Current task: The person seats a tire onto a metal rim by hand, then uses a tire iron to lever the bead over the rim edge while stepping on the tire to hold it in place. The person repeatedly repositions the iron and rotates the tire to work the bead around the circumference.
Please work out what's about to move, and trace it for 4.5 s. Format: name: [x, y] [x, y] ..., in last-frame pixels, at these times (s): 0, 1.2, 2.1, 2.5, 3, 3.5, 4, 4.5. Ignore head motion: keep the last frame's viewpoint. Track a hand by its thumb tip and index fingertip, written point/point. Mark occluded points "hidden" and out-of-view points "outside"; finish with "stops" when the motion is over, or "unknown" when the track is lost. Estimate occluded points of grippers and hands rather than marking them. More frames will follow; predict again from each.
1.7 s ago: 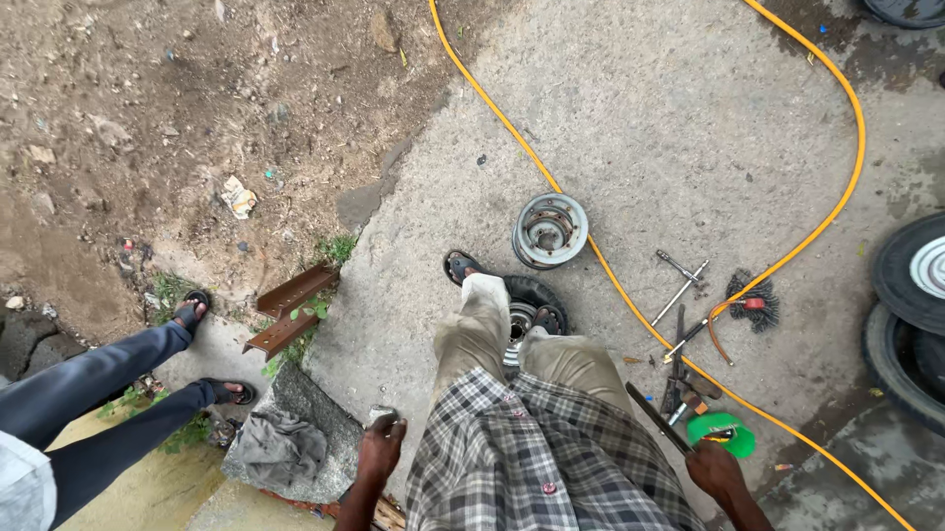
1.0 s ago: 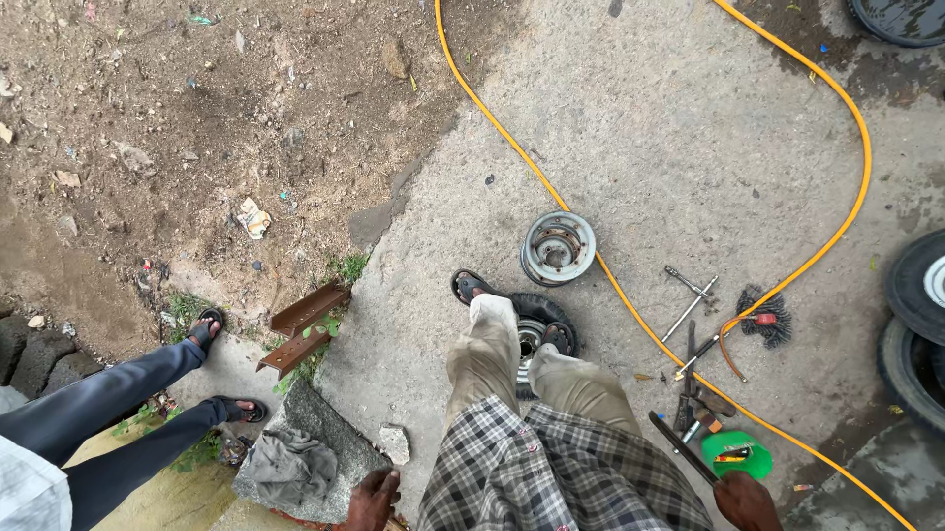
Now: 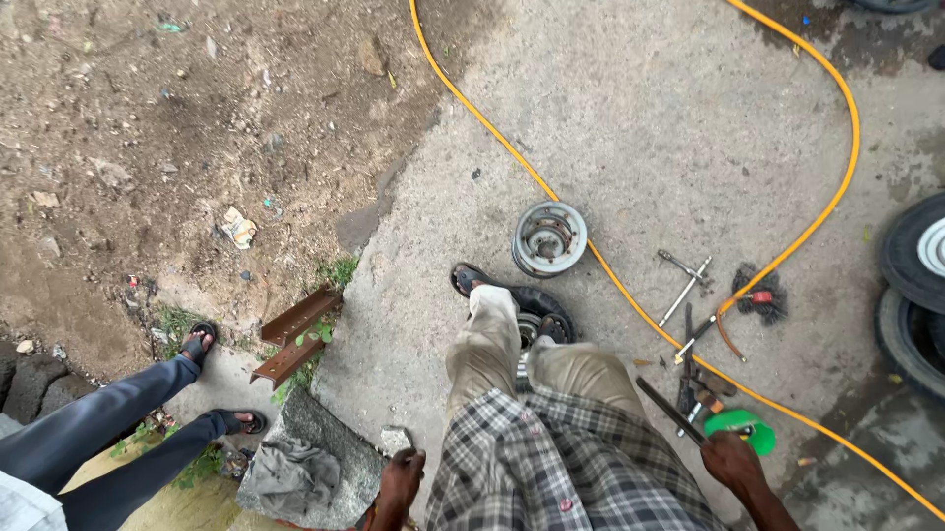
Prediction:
metal tire iron: [678, 419] [650, 403] [655, 417] [662, 410] [657, 418] [685, 415] [652, 424] [684, 414]
left hand: [426, 437]/[421, 439] [403, 480]/[401, 479] [391, 455]/[384, 451] [385, 457]/[386, 449] [390, 449]/[384, 445] [393, 443]/[389, 434] [379, 462]/[370, 461] [384, 454]/[381, 448]
right hand: [681, 430]/[689, 432] [670, 427]/[679, 435] [674, 437]/[687, 447] [686, 426]/[697, 434] [679, 440]/[690, 449] [698, 434]/[707, 438] [672, 442]/[681, 445] [697, 435]/[709, 442]

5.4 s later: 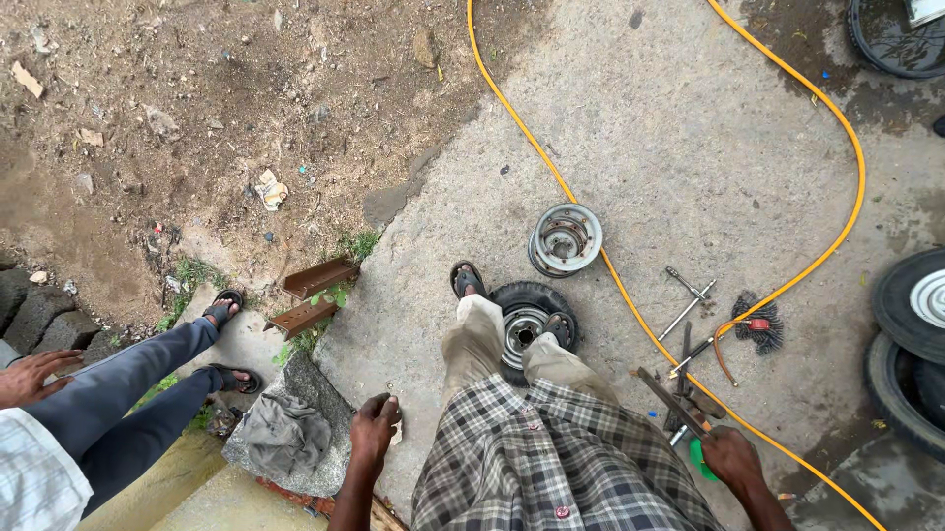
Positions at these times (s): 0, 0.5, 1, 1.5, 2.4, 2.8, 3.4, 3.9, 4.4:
metal tire iron: [678, 409] [656, 413] [683, 400] [656, 408] [725, 396] [696, 378] [689, 357] [684, 346] [687, 328]
left hand: [397, 394]/[394, 391] [399, 381]/[390, 379] [412, 406]/[407, 405] [406, 361]/[394, 362] [440, 385]/[431, 385] [412, 390]/[404, 387] [409, 448]/[406, 447] [384, 450]/[381, 446] [384, 449]/[383, 446]
right hand: [694, 438]/[697, 437] [669, 430]/[678, 439] [698, 425]/[703, 427] [669, 418]/[679, 430] [737, 422]/[749, 422] [711, 387]/[722, 394] [692, 358]/[700, 359] [692, 354]/[705, 353] [697, 320]/[702, 318]

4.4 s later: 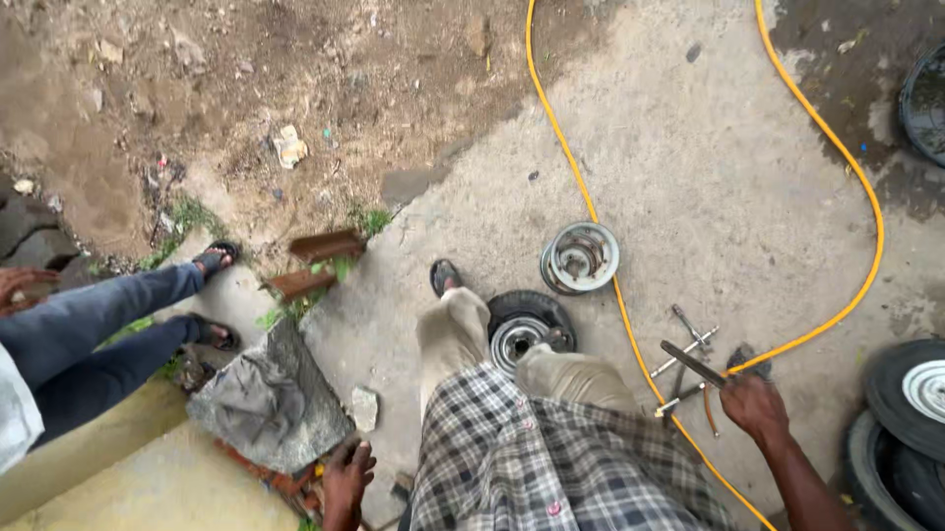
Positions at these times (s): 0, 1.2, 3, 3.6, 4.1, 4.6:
metal tire iron: [701, 370] [609, 424] outside outside outside outside
left hand: [367, 436]/[365, 432] [297, 323]/[299, 321] [439, 434]/[432, 423] [456, 498]/[444, 479] outside outside
right hand: [715, 364]/[718, 363] [615, 434]/[614, 412] outside outside outside outside

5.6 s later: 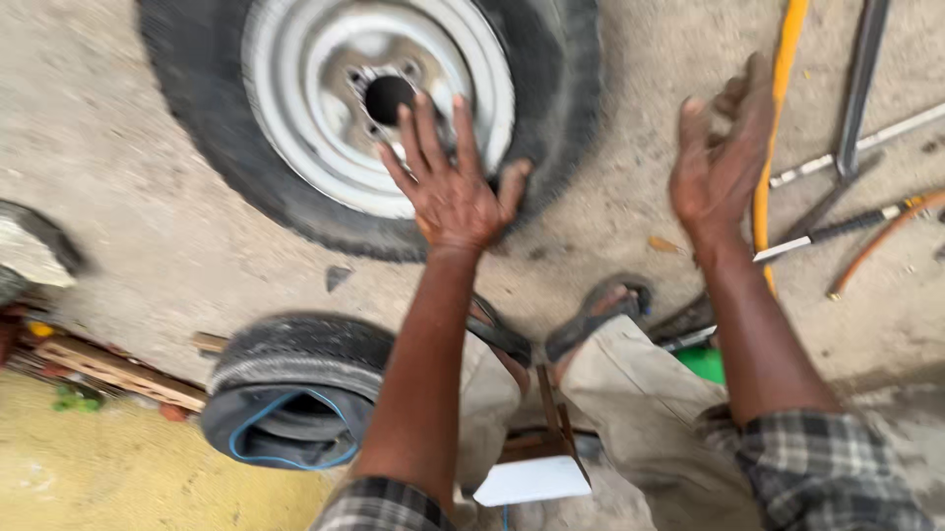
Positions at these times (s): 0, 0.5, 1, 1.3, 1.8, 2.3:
small black tire on silver rim: [378, 91] [385, 78] [374, 108] [375, 95] [454, 197] [498, 201]
left hand: [522, 158]/[459, 95] [537, 152]/[476, 93] [515, 91]/[439, 13] [521, 54]/outside [530, 179]/[498, 128] [406, 147]/[357, 155]
right hand: [688, 87]/[767, 36] [540, 51]/[616, 1] [525, 88]/[578, 29] [511, 148]/[527, 92] [400, 280]/[397, 269] [610, 77]/[743, 9]

